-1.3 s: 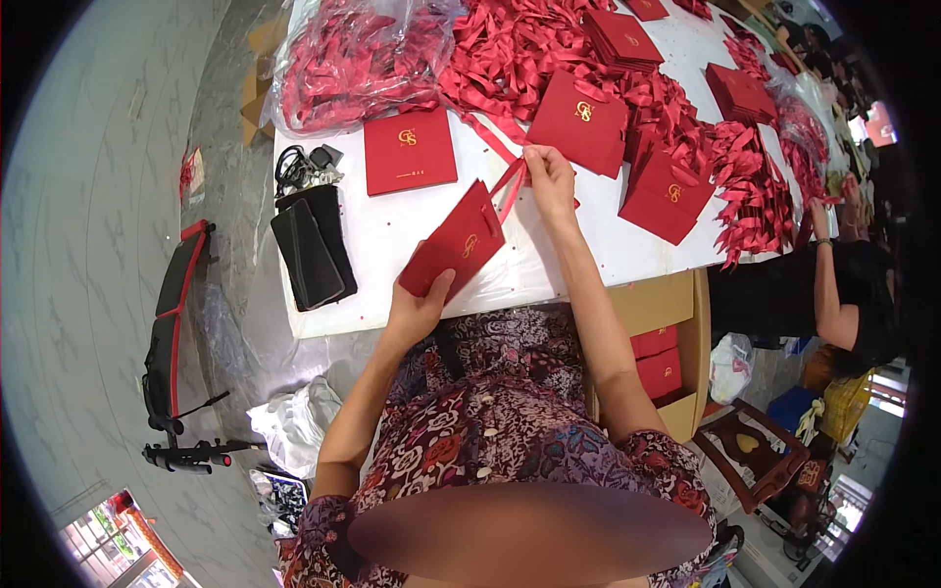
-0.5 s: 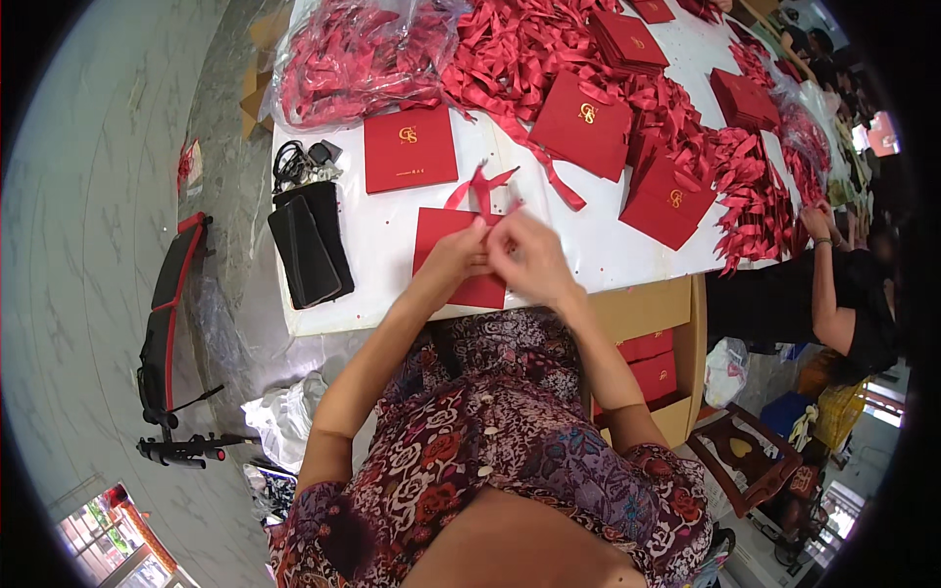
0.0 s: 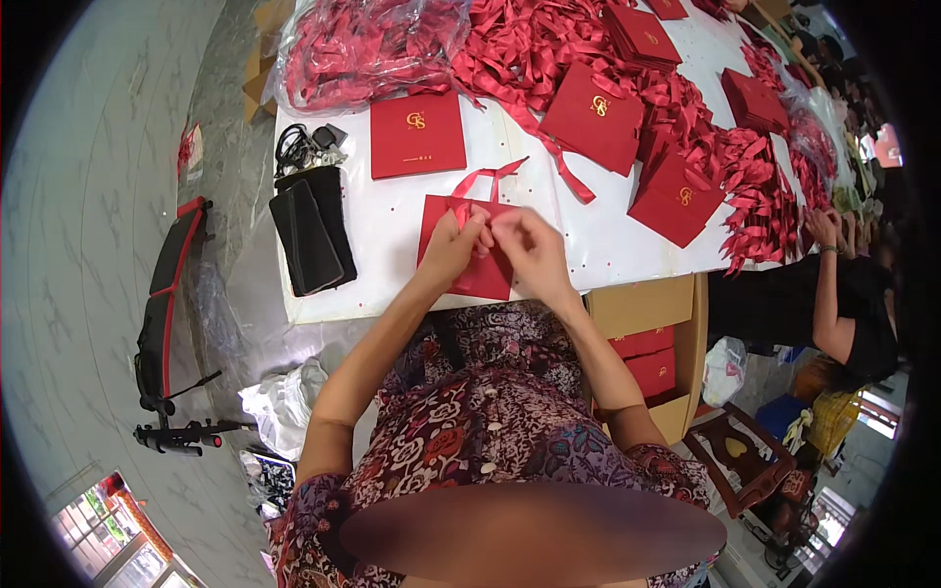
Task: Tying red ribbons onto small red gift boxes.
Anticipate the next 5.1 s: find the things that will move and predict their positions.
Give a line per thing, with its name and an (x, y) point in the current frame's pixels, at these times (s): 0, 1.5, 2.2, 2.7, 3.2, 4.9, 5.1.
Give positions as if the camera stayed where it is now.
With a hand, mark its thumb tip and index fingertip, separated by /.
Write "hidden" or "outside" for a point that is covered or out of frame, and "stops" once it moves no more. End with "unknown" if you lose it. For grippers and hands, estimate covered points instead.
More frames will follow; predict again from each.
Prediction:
red paper gift bag with gold logo: (465, 248) (469, 257) (459, 256) (468, 255) (468, 255) (489, 268) (493, 267)
red satin ribbon: (469, 220) (488, 267) (500, 259) (489, 248) (490, 251) (492, 281) (496, 283)
left hand: (480, 216)/(491, 218) (482, 225)/(482, 209) (484, 231)/(491, 219) (482, 220)/(484, 208) (471, 233)/(472, 214) (473, 233)/(474, 222) (472, 231)/(477, 223)
right hand: (486, 242)/(492, 238) (498, 224)/(507, 224) (500, 221)/(517, 237) (514, 182)/(521, 189) (484, 198)/(483, 202) (482, 217)/(487, 226) (478, 215)/(477, 221)

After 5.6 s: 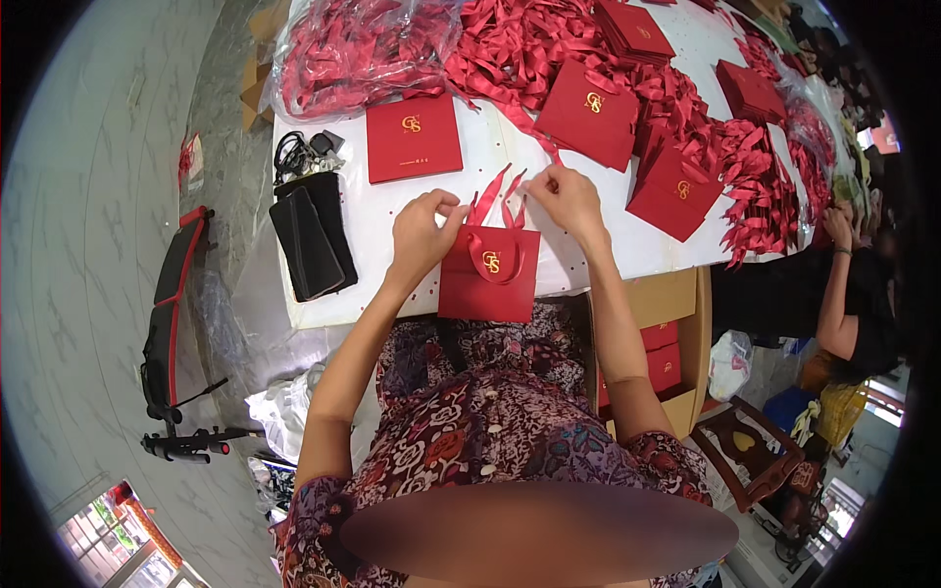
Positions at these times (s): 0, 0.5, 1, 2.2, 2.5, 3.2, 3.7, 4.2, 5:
red paper gift bag with gold logo: (488, 273) (497, 267) (494, 236) (596, 108) stops
red paper gift bag with gold logo: (413, 138) (413, 138) (413, 138) (413, 138) (415, 143) (465, 234) (465, 234) (465, 234) (471, 253)
red satin ribbon: (494, 272) (499, 263) (509, 239) hidden hidden hidden hidden hidden hidden
red satin ribbon: (553, 153) (553, 153) (553, 153) (553, 153) (569, 165) (485, 192) (472, 207) (495, 213) (470, 275)
left hand: (466, 209)/(458, 204) (489, 205)/(480, 201) (488, 223)/(473, 191) (429, 172)/(421, 141) (419, 187)/(426, 155) (469, 212)/(496, 229) (477, 228)/(484, 224) (453, 212)/(435, 181) (479, 237)/(460, 203)
right hand: (525, 183)/(537, 188) (500, 196)/(506, 198) (523, 162)/(520, 169) (602, 126)/(637, 103) (586, 148)/(593, 142) (486, 234)/(486, 229) (499, 169)/(506, 183) (504, 188)/(509, 185) (492, 213)/(497, 206)

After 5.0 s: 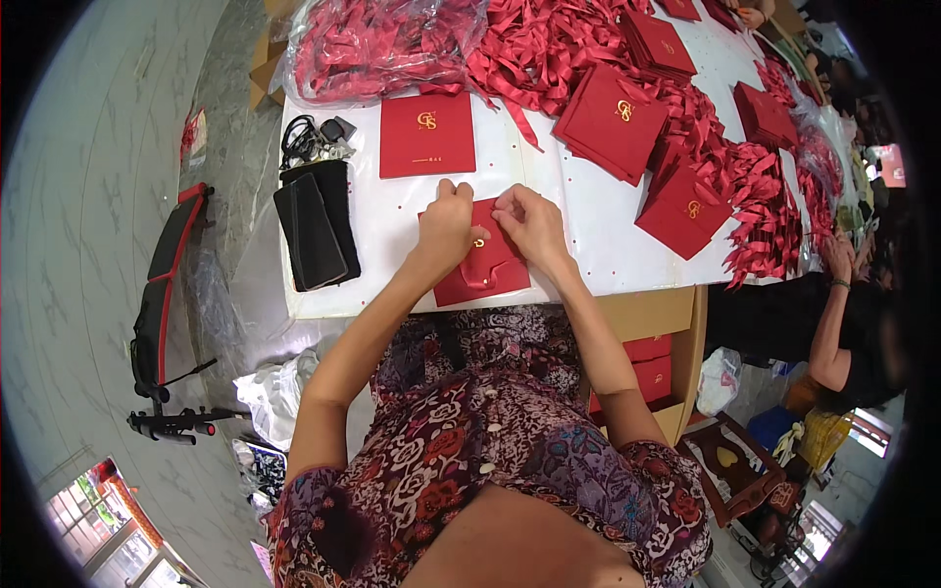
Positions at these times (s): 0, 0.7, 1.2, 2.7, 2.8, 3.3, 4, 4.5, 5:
red satin ribbon: (479, 279) (487, 276) (509, 269) (506, 212) (508, 212) (535, 240) (534, 231) (518, 258) (502, 250)
left hand: (483, 236)/(466, 201) (482, 227)/(487, 202) (479, 229)/(493, 210) (465, 236)/(449, 189) (457, 231)/(451, 193) (455, 223)/(455, 209) (468, 217)/(465, 208) (473, 225)/(475, 216) (467, 220)/(465, 211)
right hand: (498, 214)/(504, 207) (499, 216)/(508, 212) (505, 209)/(511, 219) (481, 221)/(486, 217) (483, 215)/(487, 212) (474, 222)/(480, 219) (474, 218)/(478, 210) (484, 211)/(476, 217) (495, 174)/(496, 180)

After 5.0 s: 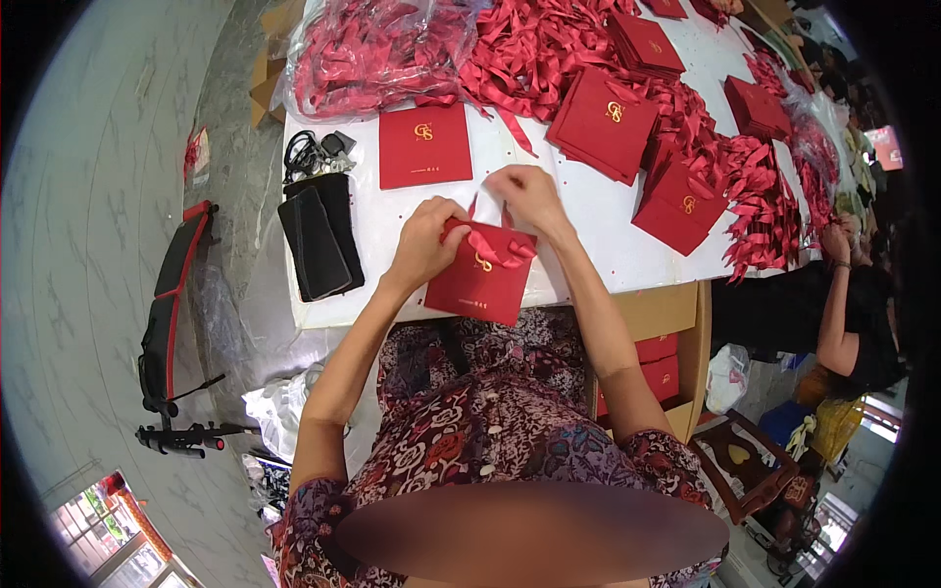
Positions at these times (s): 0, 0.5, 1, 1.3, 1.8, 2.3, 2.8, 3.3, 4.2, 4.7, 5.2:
red paper gift bag with gold logo: (481, 270) (482, 273) (482, 259) (477, 218) (459, 237) (477, 251) (478, 253) (479, 253) (480, 262) (467, 266) (473, 268)
red satin ribbon: (501, 256) (502, 252) (501, 246) (512, 215) (515, 170) (472, 171) stops
red satin ribbon: (513, 126) (513, 126) (513, 126) (513, 126) (513, 126) (513, 126) (493, 156) (541, 181) (519, 176) (523, 216) (519, 226)
left hand: (467, 227)/(464, 219) (480, 212)/(471, 209) (476, 205)/(476, 193) (455, 226)/(451, 204) (454, 272)/(452, 251) (477, 300)/(486, 251) (497, 209)/(501, 207) (485, 232)/(485, 201) (489, 233)/(494, 219) (484, 242)/(493, 230) (501, 244)/(493, 236)
right hand: (493, 182)/(494, 187) (498, 210)/(509, 213) (498, 197)/(496, 196) (531, 165)/(522, 171) (530, 137)/(520, 143) (533, 154)/(542, 152) (513, 206)/(508, 202) (621, 199)/(616, 193) (503, 226)/(510, 221) (505, 221)/(514, 234) (504, 190)/(504, 200)

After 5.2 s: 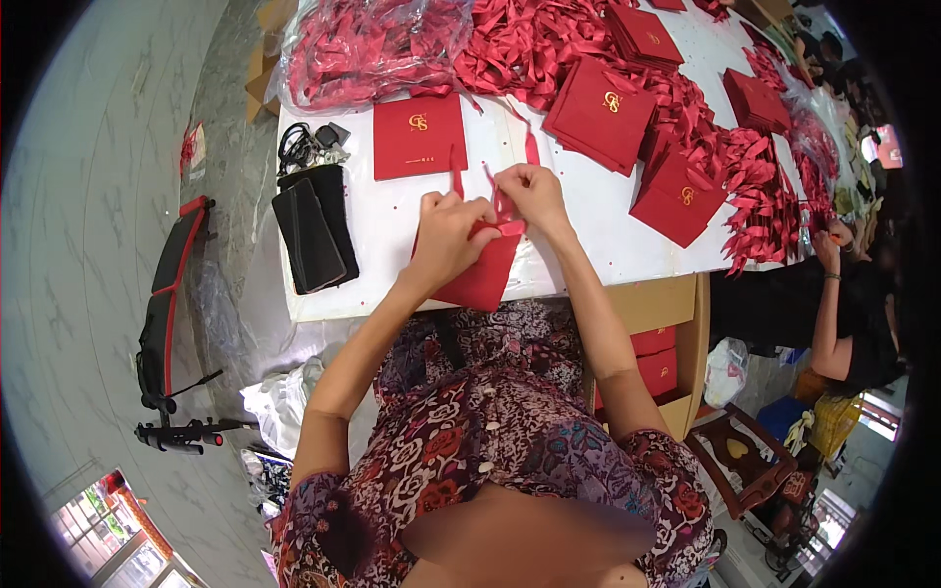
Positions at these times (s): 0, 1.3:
red paper gift bag with gold logo: (468, 260) (465, 229)
red satin ribbon: (515, 218) (495, 184)
left hand: (496, 236)/(488, 227) (462, 209)/(474, 215)
right hand: (499, 181)/(499, 192) (463, 241)/(463, 224)

